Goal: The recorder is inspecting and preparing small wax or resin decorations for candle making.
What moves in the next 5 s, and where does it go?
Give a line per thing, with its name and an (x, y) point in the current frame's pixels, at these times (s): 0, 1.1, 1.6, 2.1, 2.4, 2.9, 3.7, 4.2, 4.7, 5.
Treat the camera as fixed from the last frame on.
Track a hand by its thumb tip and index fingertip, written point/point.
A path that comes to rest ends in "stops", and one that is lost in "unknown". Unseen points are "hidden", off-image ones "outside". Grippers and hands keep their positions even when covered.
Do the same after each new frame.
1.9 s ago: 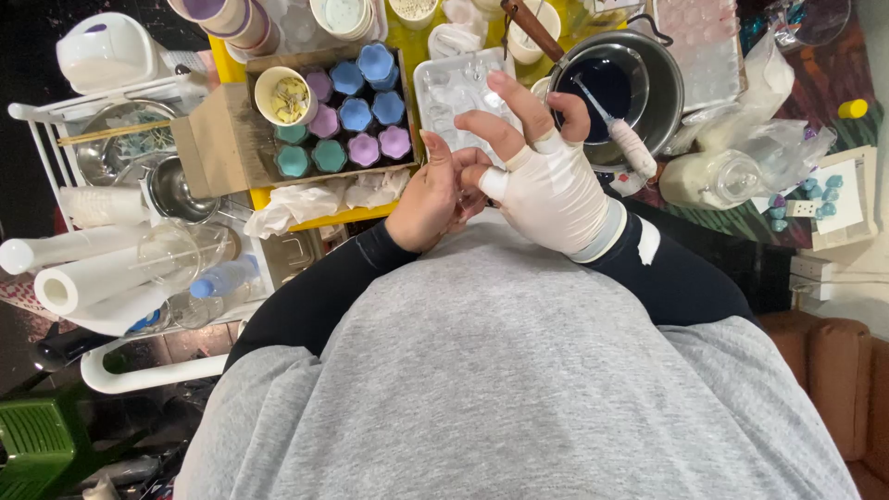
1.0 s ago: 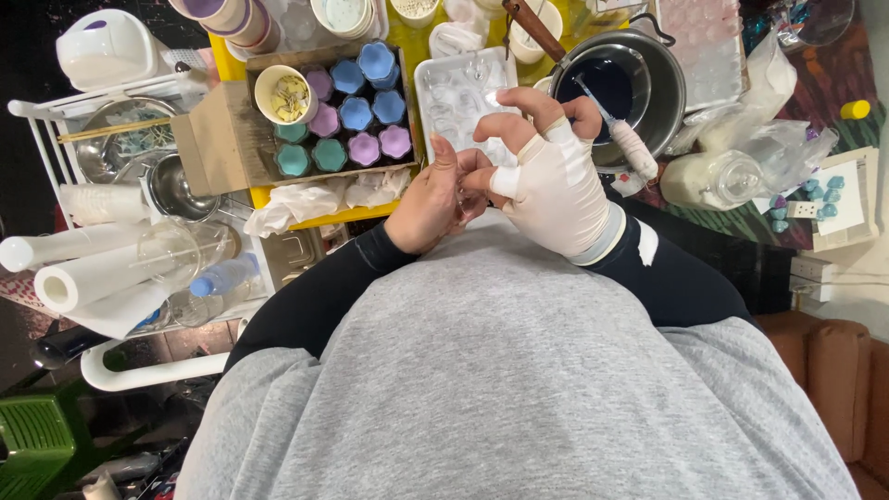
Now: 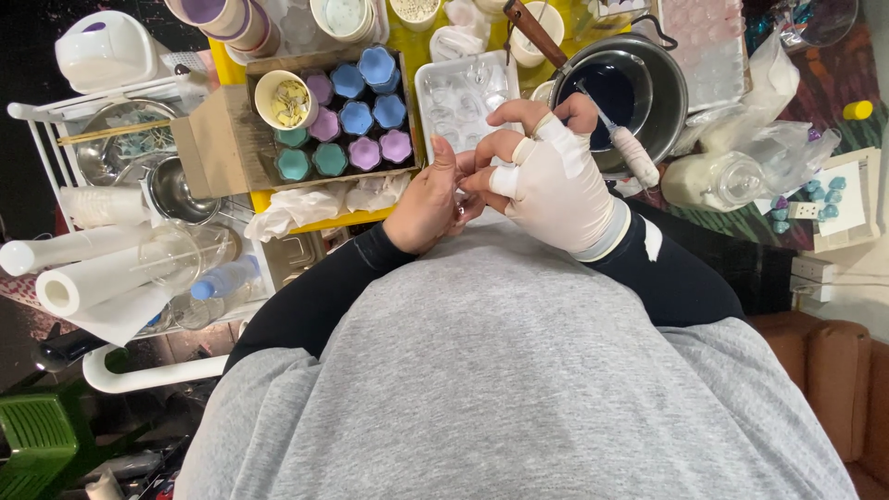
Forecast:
small clear plastic candle cup: (463, 197) (472, 189) (473, 189) (471, 186) (473, 184) (472, 182) (445, 161) (438, 163) (372, 173) (363, 178)
left hand: (437, 135)/(506, 171) (448, 144)/(501, 166) (449, 147)/(501, 168) (450, 151)/(496, 165) (450, 151)/(497, 164) (451, 153)/(497, 163) (394, 123)/(461, 137) (389, 129)/(451, 140) (348, 139)/(385, 156) (341, 145)/(377, 165)
right hand: (476, 191)/(474, 185) (483, 180)/(491, 179) (486, 179)/(489, 177) (482, 181)/(480, 172) (481, 184)/(480, 173) (481, 183)/(483, 172) (463, 205)/(469, 191) (451, 190)/(452, 176) (462, 184)/(460, 169) (446, 172)/(449, 164)

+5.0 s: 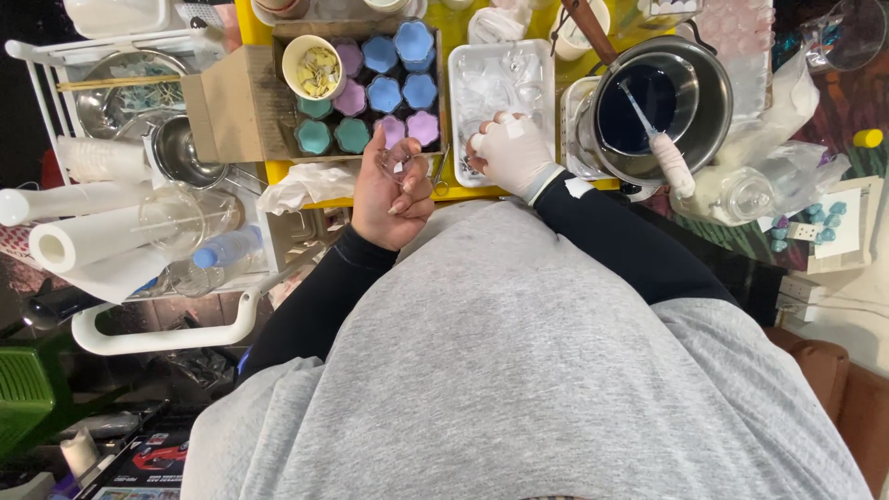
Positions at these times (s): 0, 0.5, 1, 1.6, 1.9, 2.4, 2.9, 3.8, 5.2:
small clear plastic candle cup: (397, 162) (403, 161) (415, 162) (428, 169) (469, 188) (488, 195) (491, 196) (494, 185) (493, 173)
small metal wick tab: hidden (471, 151) (473, 151) (480, 139) (496, 156) (510, 167) (513, 169) (518, 170) (497, 172)
left hand: (378, 126)/(414, 151) (387, 126)/(422, 151) (402, 126)/(434, 152) (423, 141)/(442, 159) (474, 149)/(492, 176) (500, 157)/(516, 173) (500, 160)/(517, 189) (467, 128)/(514, 176) (454, 154)/(515, 150)
right hand: (474, 163)/(478, 155) (477, 154)/(481, 148) (475, 156)/(486, 151) (485, 144)/(489, 137) (506, 162)/(511, 155) (518, 174)/(529, 163) (520, 179)/(533, 169) (527, 180)/(538, 173) (506, 178)/(515, 174)

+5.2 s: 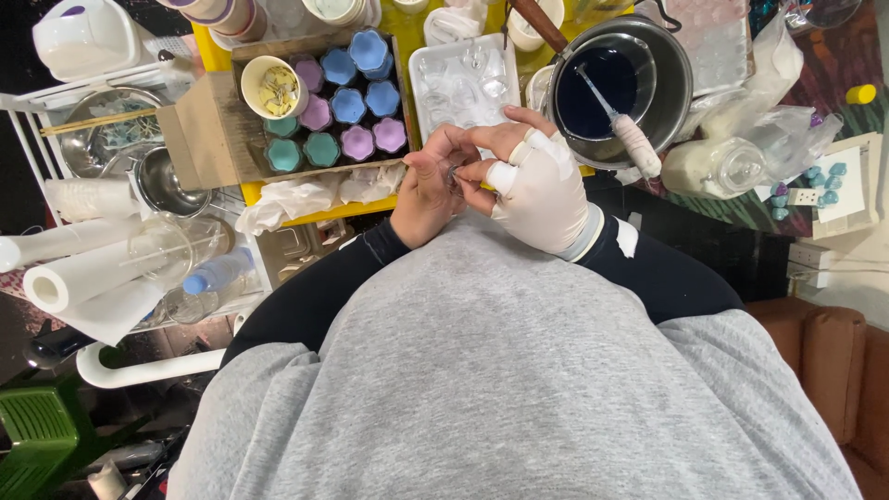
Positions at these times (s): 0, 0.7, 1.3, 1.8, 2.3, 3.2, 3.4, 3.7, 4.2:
small clear plastic candle cup: (454, 175) (451, 172) (452, 171) (468, 170) (482, 183) (524, 197) (522, 191) (506, 150) (488, 79)
small metal wick tab: (454, 174) hidden hidden (471, 168) (479, 177) hidden hidden hidden hidden
left hand: (409, 160)/(477, 149) (415, 161)/(472, 149) (418, 155)/(477, 151) (426, 122)/(490, 157) (439, 133)/(507, 144) (471, 154)/(465, 142) (473, 153)/(467, 147) (484, 170)/(479, 160) (472, 181)/(467, 176)
right hand: (465, 179)/(472, 174) (459, 182)/(468, 180) (459, 186)/(467, 181) (482, 179)/(493, 172) (471, 212)/(464, 151) (517, 217)/(514, 183) (512, 208)/(510, 177) (497, 163)/(505, 135) (468, 84)/(476, 64)

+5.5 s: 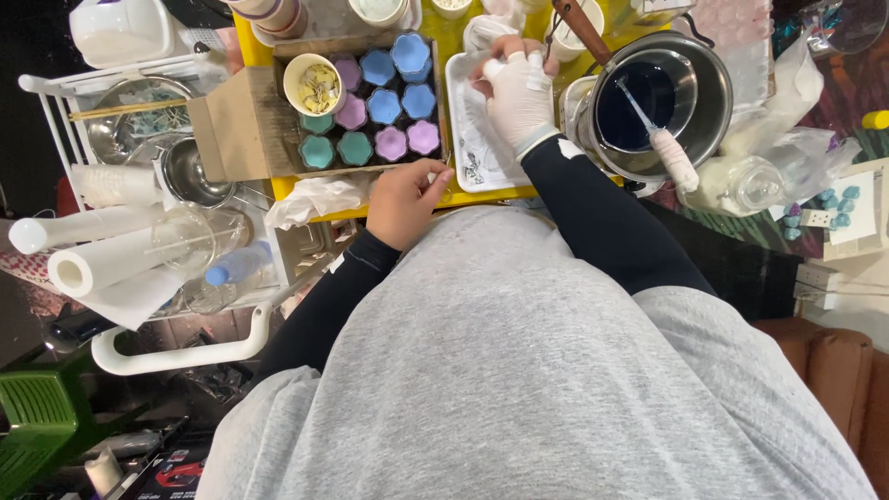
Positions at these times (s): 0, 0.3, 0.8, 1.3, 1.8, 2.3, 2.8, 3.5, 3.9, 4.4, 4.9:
small clear plastic candle cup: (481, 74) (441, 125) (392, 173) (360, 200) (357, 193) (355, 188) (354, 188) (360, 185) (364, 168) (417, 176) hidden
small yellow adhesive dot: hidden hidden hidden hidden hidden hidden hidden hidden (349, 73) (427, 153) (467, 157)
left hand: (449, 175)/(444, 171) (420, 137)/(444, 125) (375, 149)/(397, 158) (343, 179)/(362, 183) (340, 170)/(363, 175) (343, 168)/(364, 174) (344, 167)/(366, 173) (352, 163)/(370, 173) (350, 144)/(372, 153) (420, 141)/(435, 156) (459, 151)/(468, 163)
right hand: (480, 88)/(478, 80) (460, 138)/(457, 126) (387, 115)/(394, 102) (339, 76)/(328, 72) (338, 78)/(334, 76) (347, 94)/(337, 87) (355, 106)/(351, 93) (353, 88)/(350, 73) (356, 85)/(356, 67) (435, 163)/(431, 152) (474, 171)/(480, 154)

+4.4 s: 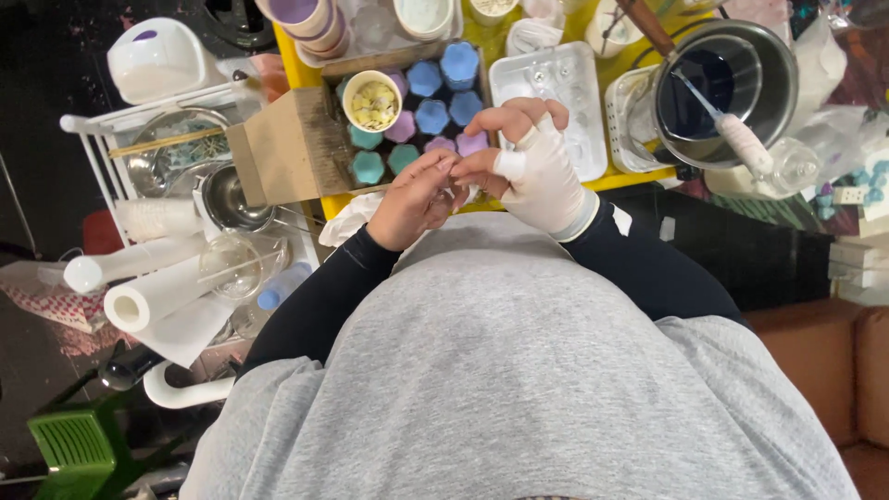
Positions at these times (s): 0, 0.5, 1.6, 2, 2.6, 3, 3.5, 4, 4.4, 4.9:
small clear plastic candle cup: (443, 193) hidden hidden hidden hidden hidden hidden hidden hidden (507, 154)
small yellow adhesive dot: (453, 171) (492, 171) (535, 166) (533, 163) (543, 150) (544, 138) (547, 138) (541, 135) (538, 131) (557, 133)
left hand: (445, 159)/(459, 173) (482, 166)/(491, 177) (527, 160)/(529, 175) (521, 157)/(525, 169) (539, 152)/(549, 161) (543, 147)/(547, 152) (545, 147)/(550, 162) (535, 136)/(540, 151) (539, 137)/(546, 152) (487, 115)/(530, 121)
right hand: (462, 180)/(459, 170) (500, 185)/(506, 168) (544, 176)/(555, 163) (544, 165)/(556, 151) (553, 149)/(564, 146) (550, 141)/(562, 139) (554, 135)/(565, 134) (549, 138)/(564, 134) (548, 130)/(558, 129) (561, 125)/(574, 121)

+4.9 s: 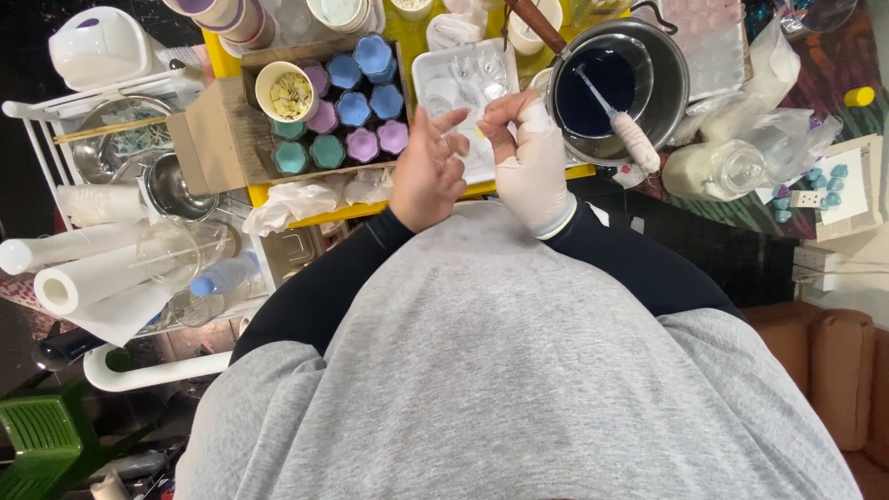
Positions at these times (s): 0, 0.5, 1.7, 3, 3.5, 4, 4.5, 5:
small clear plastic candle cup: (442, 150) (438, 144) (439, 140) (448, 174) stops
small yellow adhesive dot: (481, 129) (439, 175) hidden hidden hidden hidden hidden hidden
left hand: (420, 109)/(464, 116) (404, 116)/(457, 121) (398, 104)/(451, 115) (401, 131)/(466, 153) (406, 131)/(470, 157) (411, 132)/(472, 160) (417, 133)/(472, 159) (422, 131)/(470, 158)
right hand: (485, 120)/(496, 117) (451, 177)/(453, 177) (460, 193)/(466, 199) (456, 179)/(462, 174) (457, 177)/(463, 176) (464, 179)/(470, 176) (458, 180)/(464, 177) (461, 183)/(463, 175)

